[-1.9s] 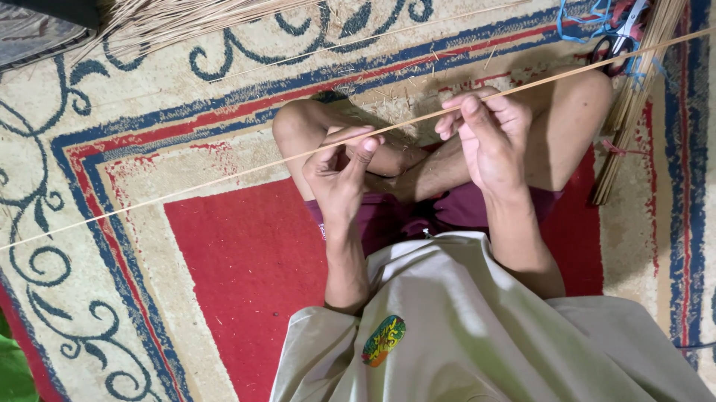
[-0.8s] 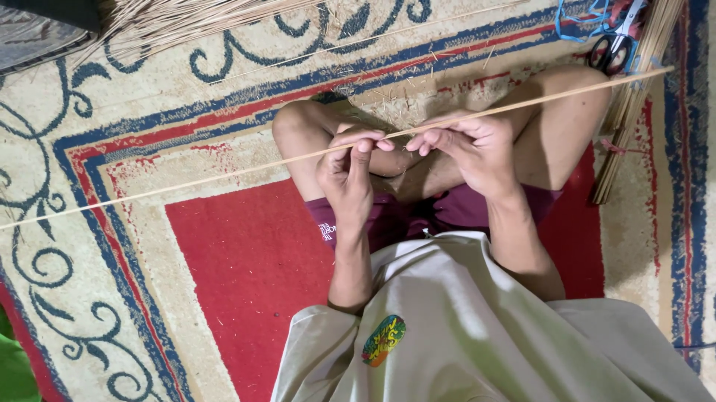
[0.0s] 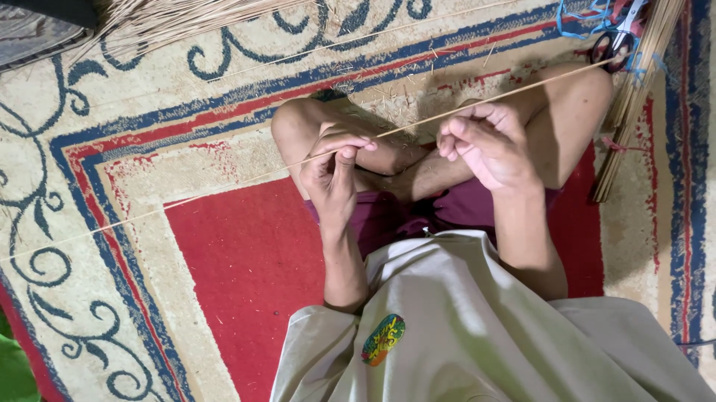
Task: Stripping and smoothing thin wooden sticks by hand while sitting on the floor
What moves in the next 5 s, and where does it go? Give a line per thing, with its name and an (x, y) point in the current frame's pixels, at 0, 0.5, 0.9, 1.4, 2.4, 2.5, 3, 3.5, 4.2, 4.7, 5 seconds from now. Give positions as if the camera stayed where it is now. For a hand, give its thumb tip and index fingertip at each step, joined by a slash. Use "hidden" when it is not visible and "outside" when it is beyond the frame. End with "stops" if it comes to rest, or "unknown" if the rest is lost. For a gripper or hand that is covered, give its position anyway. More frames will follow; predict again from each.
thin wooden stick: (313, 157) (320, 146) (300, 150) (299, 155) (293, 170) (293, 170) (298, 156) (281, 167) (273, 171) (247, 163) (236, 168)
left hand: (352, 143)/(369, 141) (340, 133)/(360, 132) (369, 128)/(381, 124) (376, 130)/(391, 127) (359, 133)/(379, 121) (354, 133)/(376, 123) (351, 135)/(373, 128) (378, 133)/(393, 130) (372, 129)/(393, 127) (349, 136)/(376, 136) (351, 138)/(375, 135)
right hand: (452, 124)/(446, 127) (452, 105)/(438, 104) (404, 139)/(403, 131) (428, 122)/(417, 119) (458, 114)/(450, 118) (486, 102)/(479, 107) (444, 121)/(434, 73) (440, 116)/(429, 103) (471, 101)/(452, 106) (439, 131)/(428, 124) (449, 123)/(437, 115)

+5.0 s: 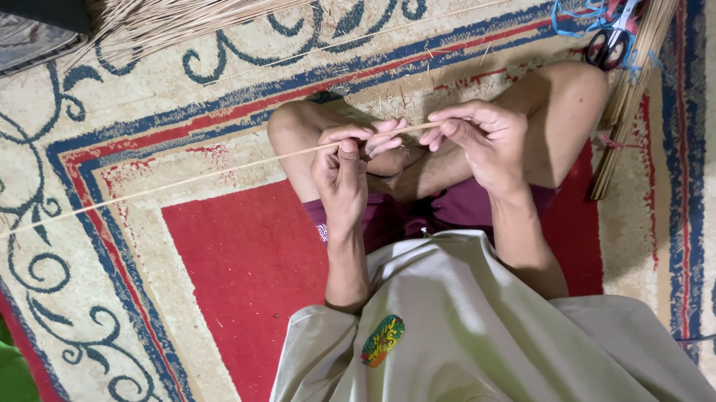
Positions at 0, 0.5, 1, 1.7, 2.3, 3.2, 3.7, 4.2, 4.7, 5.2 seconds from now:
thin wooden stick: (229, 170) (223, 163) (254, 82) (279, 85) (303, 107) hidden hidden hidden hidden hidden
thin wooden stick: hidden hidden hidden hidden hidden (481, 15) (489, 51) (492, 97) (510, 129) (507, 143)
left hand: (345, 138)/(369, 135) (339, 136)/(363, 127) (235, 81)/(252, 71) (257, 86)/(267, 100) (281, 92)/(286, 101) (307, 87)/(313, 88) (302, 102)/(325, 106) (338, 138)/(361, 136) (318, 168)/(344, 160) (328, 197)/(345, 184)
right hand: (444, 122)/(432, 114) (440, 112)/(436, 124) outside (515, 14)/(560, 1) (465, 9)/(460, 14) (474, 9)/(474, 11) (458, 59)/(452, 63) (433, 112)/(422, 112) (455, 130)/(444, 134) (477, 144)/(463, 149)

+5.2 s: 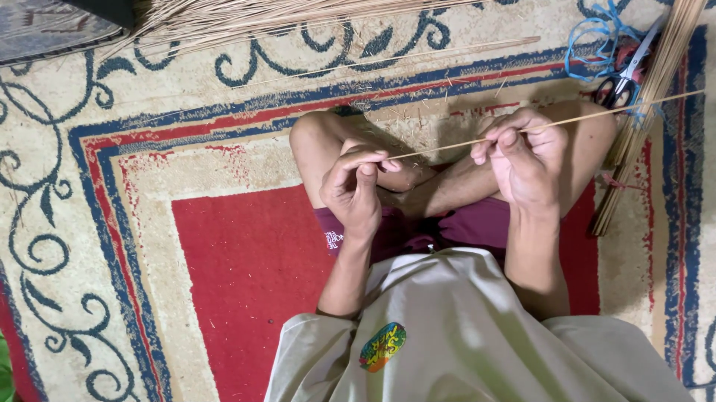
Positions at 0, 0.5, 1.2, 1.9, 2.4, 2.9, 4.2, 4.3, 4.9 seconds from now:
thin wooden stick: (537, 126) (523, 140) (525, 135) (504, 141) (478, 141) (513, 136) (364, 147) (388, 132) (364, 134)
left hand: (371, 161)/(385, 154) (416, 163)/(425, 162) (420, 162)/(421, 156) (412, 160)/(431, 158) (391, 145)/(416, 144) (395, 143)/(420, 152) (404, 138)/(424, 138) (376, 128)/(396, 133) (376, 126)/(398, 132)
right hand: (506, 132)/(490, 139) (472, 150)/(460, 148) (428, 166)/(433, 157) (460, 145)/(436, 151) (472, 136)/(460, 101) (469, 132)/(459, 105) (460, 129)/(455, 101) (490, 117)/(483, 86) (477, 118)/(474, 90)

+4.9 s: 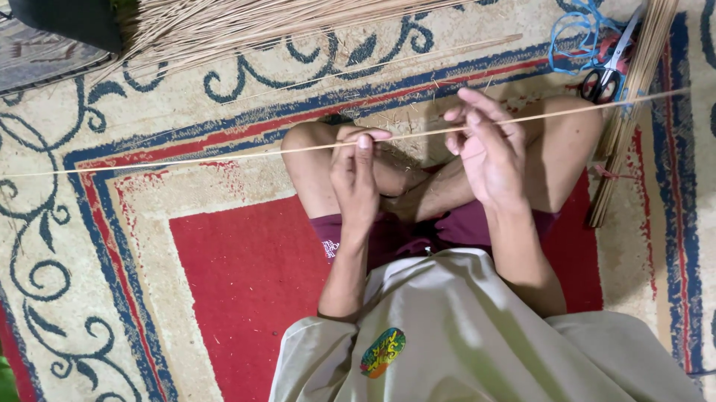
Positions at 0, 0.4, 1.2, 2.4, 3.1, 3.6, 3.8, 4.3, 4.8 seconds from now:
thin wooden stick: (352, 143) (364, 145) (379, 144) (286, 156) (234, 158) (248, 147) (244, 145) (246, 143) (251, 160)
left hand: (364, 135)/(385, 140) (372, 136)/(395, 141) (359, 141)/(386, 142) (363, 133)/(391, 136) (388, 134)/(413, 133) (372, 135)/(396, 142) (376, 134)/(397, 142) (367, 137)/(390, 140) (374, 138)/(399, 142)
right hand: (464, 120)/(459, 93) (455, 123)/(449, 97) (469, 117)/(460, 93) (466, 117)/(446, 107) (452, 125)/(431, 124) (440, 138)/(433, 142) (450, 134)/(439, 134) (443, 141)/(438, 140) (455, 132)/(444, 130)

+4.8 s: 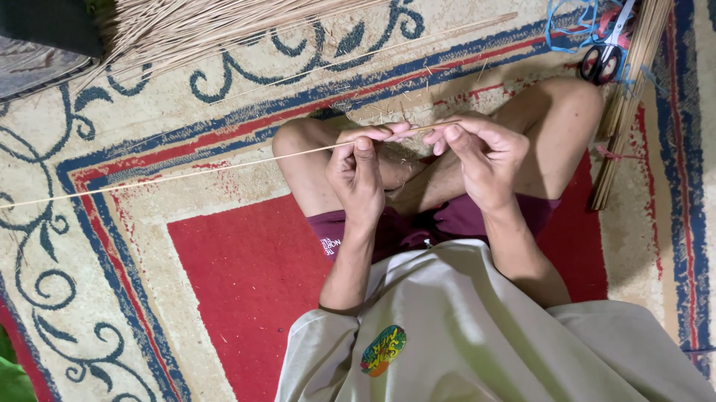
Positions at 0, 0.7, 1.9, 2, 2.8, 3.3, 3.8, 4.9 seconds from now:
thin wooden stick: (233, 166) (237, 187) (257, 96) (271, 95) hidden hidden hidden hidden
thin wooden stick: hidden hidden hidden hidden hidden (437, 24) (486, 39) (520, 88)
left hand: (359, 137)/(386, 139) (373, 132)/(397, 131) (310, 77)/(323, 74) (319, 82)/(331, 87) (340, 90)/(346, 101) (347, 97)/(355, 105) (301, 100)/(327, 100) (329, 152)/(362, 138)
right hand: (444, 126)/(433, 123) (427, 138)/(420, 155) (483, 24)/(508, 19) (485, 30)/(505, 30) (469, 26)/(455, 21) (432, 31)/(419, 37) (470, 47)/(492, 45) (442, 106)/(433, 116)

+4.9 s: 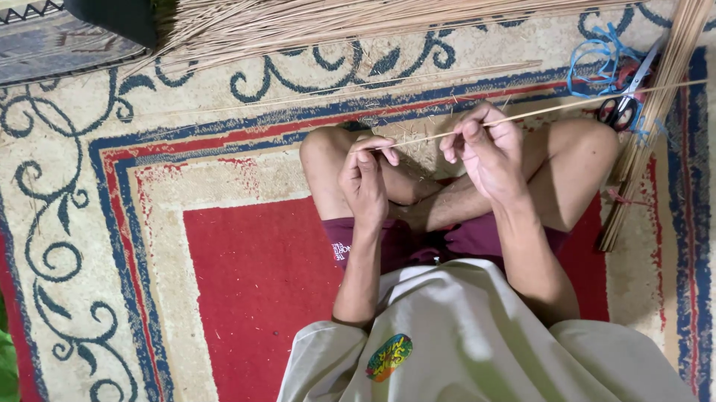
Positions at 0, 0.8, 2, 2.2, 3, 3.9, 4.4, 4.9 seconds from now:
thin wooden stick: (543, 112) (518, 129) (493, 140) (489, 133) (496, 140) (461, 145) (422, 156) (430, 158)
left hand: (360, 149)/(391, 140) (403, 148)/(426, 146) (388, 154)/(390, 158) (404, 158)/(402, 152) (395, 158)/(395, 158) (382, 158)/(414, 157) (375, 158)/(404, 156) (392, 152)/(412, 159)
right hand: (468, 121)/(457, 130) (460, 132)/(457, 101) (446, 140)/(441, 143) (457, 133)/(446, 139) (407, 161)/(406, 156) (458, 138)/(437, 140) (452, 148)/(436, 146) (439, 156)/(433, 157)

